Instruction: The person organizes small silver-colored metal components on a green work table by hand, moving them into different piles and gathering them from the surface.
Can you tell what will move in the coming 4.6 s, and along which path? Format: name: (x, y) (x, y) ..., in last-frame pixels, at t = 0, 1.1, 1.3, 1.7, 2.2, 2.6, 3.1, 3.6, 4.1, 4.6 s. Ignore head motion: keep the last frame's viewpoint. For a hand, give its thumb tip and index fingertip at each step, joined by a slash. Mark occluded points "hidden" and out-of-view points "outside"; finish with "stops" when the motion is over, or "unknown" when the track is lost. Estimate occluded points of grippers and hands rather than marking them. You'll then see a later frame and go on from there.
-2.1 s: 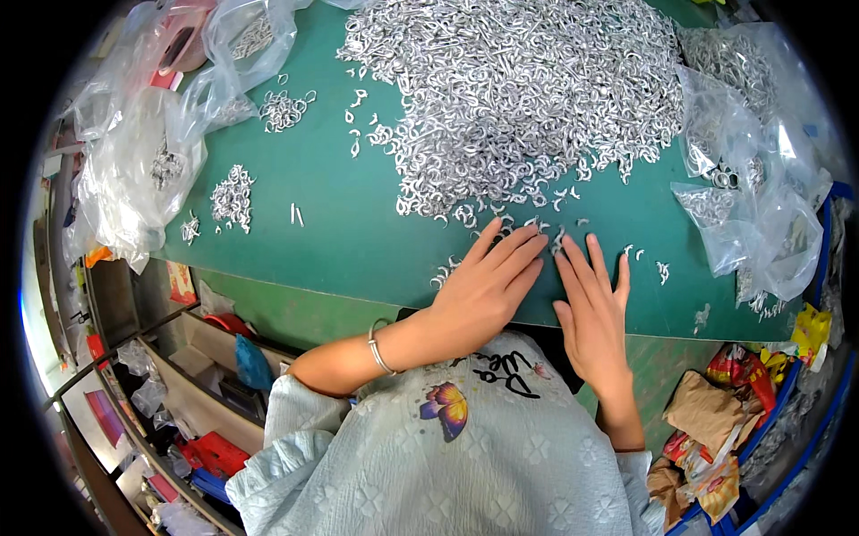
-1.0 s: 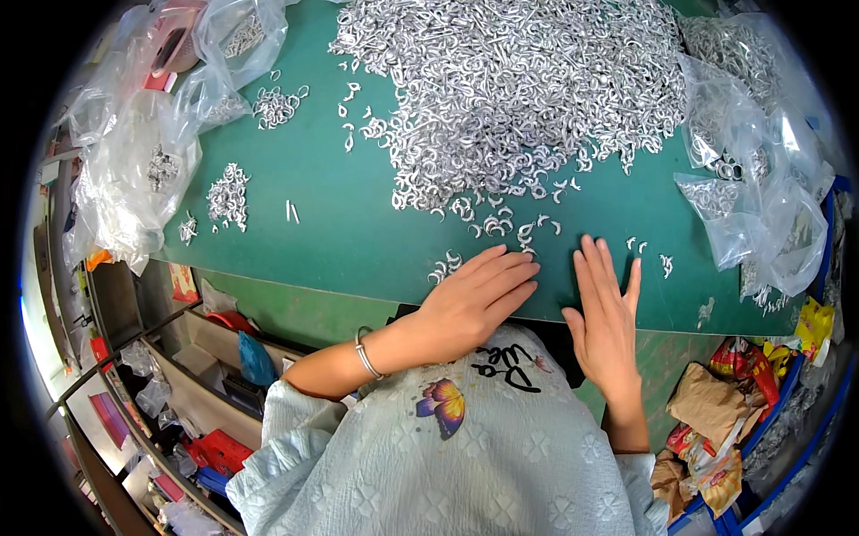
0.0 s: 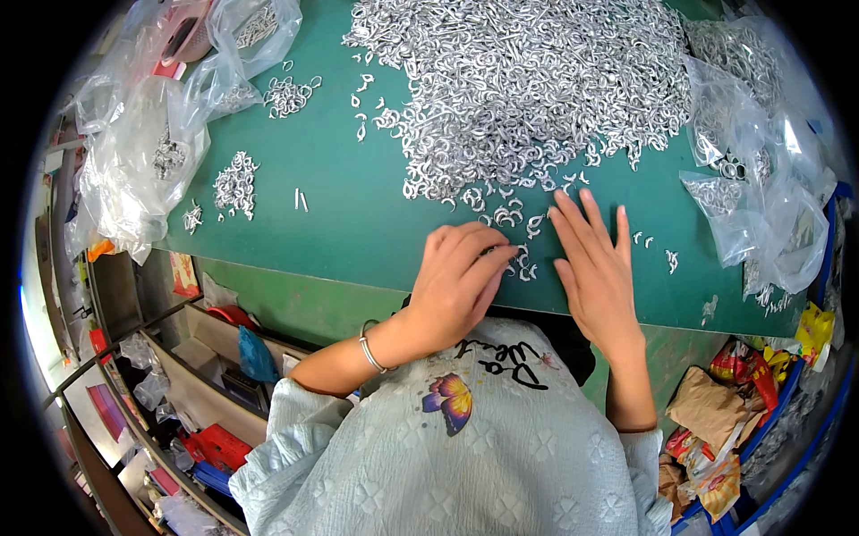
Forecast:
bunch of silver crescent pieces: (499, 256) (484, 252) (485, 256) (479, 250) (488, 263) (452, 241) (345, 201) (334, 204) stops
left hand: (495, 271)/(514, 251) (505, 288)/(518, 265) (494, 280)/(507, 260) (490, 274)/(502, 249) (506, 286)/(515, 265) (458, 266)/(461, 251) (360, 214)/(350, 205) (330, 201)/(317, 181) (321, 199)/(316, 181) (308, 182)/(307, 169)
right hand: (563, 269)/(558, 217) (545, 332)/(545, 275) (571, 310)/(585, 258) (526, 310)/(532, 256) (534, 286)/(529, 238) (556, 283)/(549, 268) (500, 265)/(495, 255) (366, 158)/(359, 148) (383, 147)/(375, 139) (375, 168)/(367, 153)

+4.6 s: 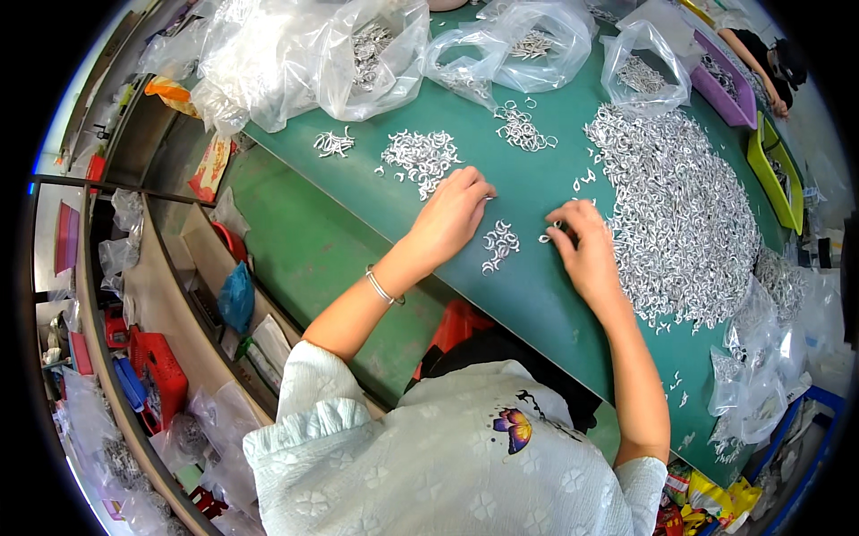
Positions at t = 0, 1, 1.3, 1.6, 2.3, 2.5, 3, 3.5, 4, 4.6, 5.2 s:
bunch of silver crescent pieces: (501, 245) (494, 237) (498, 243) (497, 236) (439, 181) (435, 180) (431, 194) (431, 194) (431, 194) hidden hidden
bunch of silver teardrop loops: (549, 233) (540, 244) (540, 244) (536, 244) (557, 260) (563, 264) (578, 276) (578, 276) (578, 276) (558, 275) (537, 262)
pair of straight silver pins: (485, 208) (485, 208) (485, 208) (485, 208) (481, 190) (487, 210) (499, 222) stops
left hand: (483, 204)/(492, 195) (500, 253)/(506, 235) (500, 255)/(505, 232) (498, 264)/(510, 243) (459, 195)/(458, 185) (460, 206)/(463, 191) (481, 243)/(492, 224) (512, 267)/(537, 248) (553, 282)/(572, 265) (547, 282)/(568, 263) (530, 270)/(539, 258)
right hand: (548, 237)/(551, 222) (567, 283)/(577, 250) (549, 264)/(553, 235) (536, 254)/(538, 240) (485, 229)/(486, 186) (489, 256)/(493, 210) (553, 293)/(561, 247) (578, 347)/(591, 307) (617, 324)/(627, 307) (604, 303)/(613, 296) (611, 297)/(617, 295)

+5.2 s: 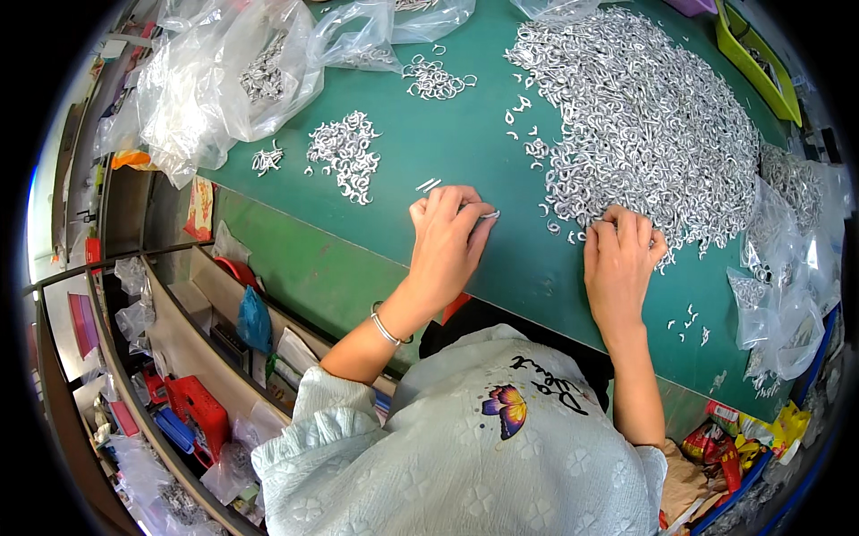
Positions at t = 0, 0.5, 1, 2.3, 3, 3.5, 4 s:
bunch of silver teardrop loops: (487, 214) (474, 219) hidden hidden (457, 236) (457, 236) (467, 237)
left hand: (487, 224)/(490, 209) (472, 227)/(475, 213) (493, 258)/(498, 248) (489, 250)/(494, 230) (573, 263)/(593, 245) (557, 267)/(576, 243) (466, 256)/(468, 221)
right hand: (590, 232)/(596, 229) (586, 245)/(595, 239) (588, 244)/(592, 234) (607, 243)/(620, 225) (623, 274)/(630, 261) (622, 253)/(629, 244) (502, 263)/(503, 244)

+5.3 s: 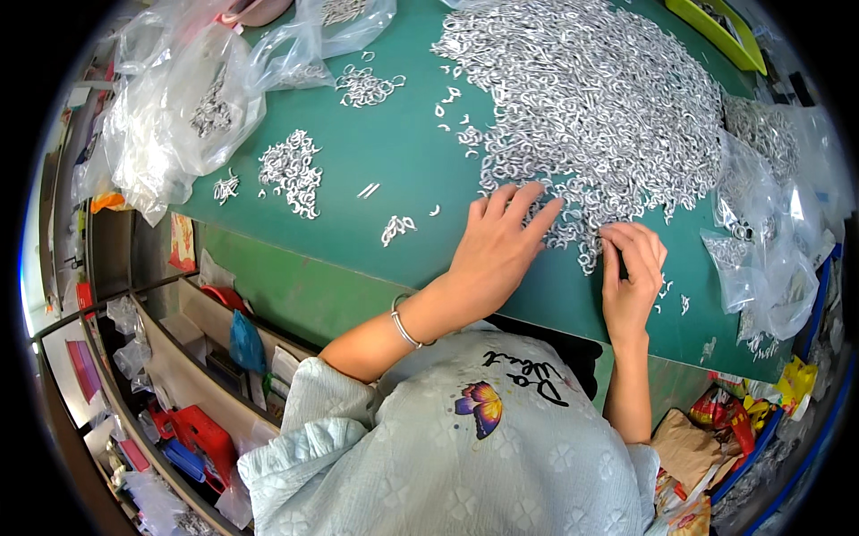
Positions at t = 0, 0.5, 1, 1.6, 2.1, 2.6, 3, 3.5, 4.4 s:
left hand: (528, 239)/(549, 207) (551, 251)/(570, 225) (562, 222)/(565, 216) (550, 242)/(552, 243) (480, 260)/(491, 247) (405, 230)/(412, 217) (417, 241)/(408, 213) (423, 240)/(420, 218) (570, 288)/(590, 269)
right hand: (604, 244)/(607, 231) (615, 243)/(618, 238) (583, 267)/(588, 261) (558, 269)/(564, 267) (597, 210)/(607, 223) (505, 238)/(514, 237) (450, 233)/(448, 215) (508, 246)/(505, 224) (617, 273)/(626, 258)

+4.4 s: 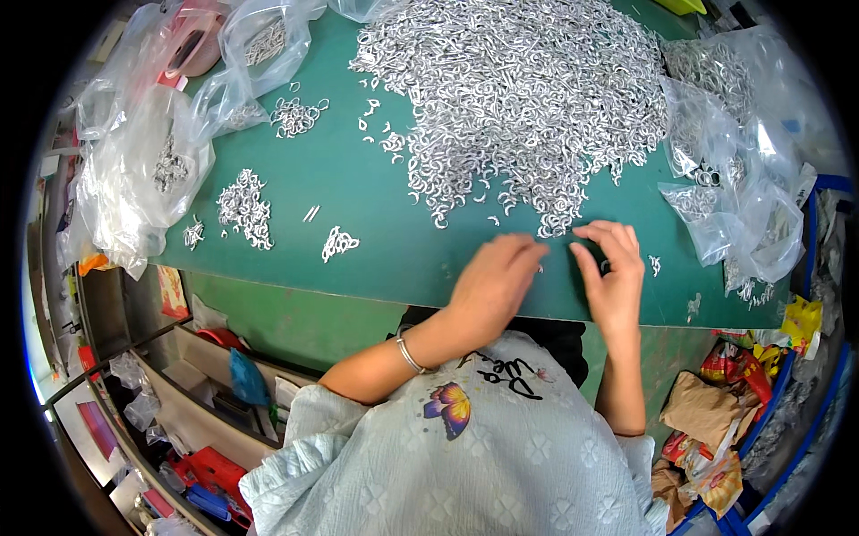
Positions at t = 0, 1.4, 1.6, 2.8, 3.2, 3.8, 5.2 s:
left hand: (528, 269)/(543, 246) (490, 251)/(511, 224) (489, 246)/(506, 224) (512, 274)/(538, 239) (499, 273)/(519, 238) (522, 273)/(539, 248) (516, 272)/(531, 254)
right hand: (575, 245)/(581, 228) (570, 254)/(571, 234) (556, 260)/(561, 244) (578, 245)/(585, 216) (561, 261)/(566, 226) (567, 238)/(574, 205) (559, 239)/(575, 192)

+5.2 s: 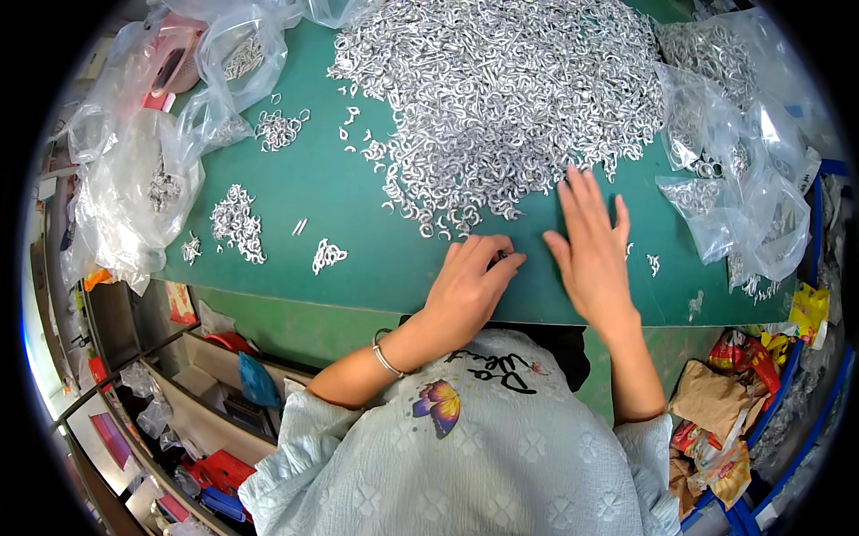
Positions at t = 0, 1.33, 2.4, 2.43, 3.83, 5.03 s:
left hand: (506, 276)/(520, 258) (514, 285)/(523, 260) (493, 290)/(504, 276) (493, 290)/(504, 276) (509, 298)/(518, 281) (498, 294)/(507, 267)
right hand: (550, 241)/(565, 191) (539, 289)/(539, 243) (533, 288)/(539, 234) (537, 289)/(543, 235) (576, 287)/(576, 247) (536, 274)/(515, 238)

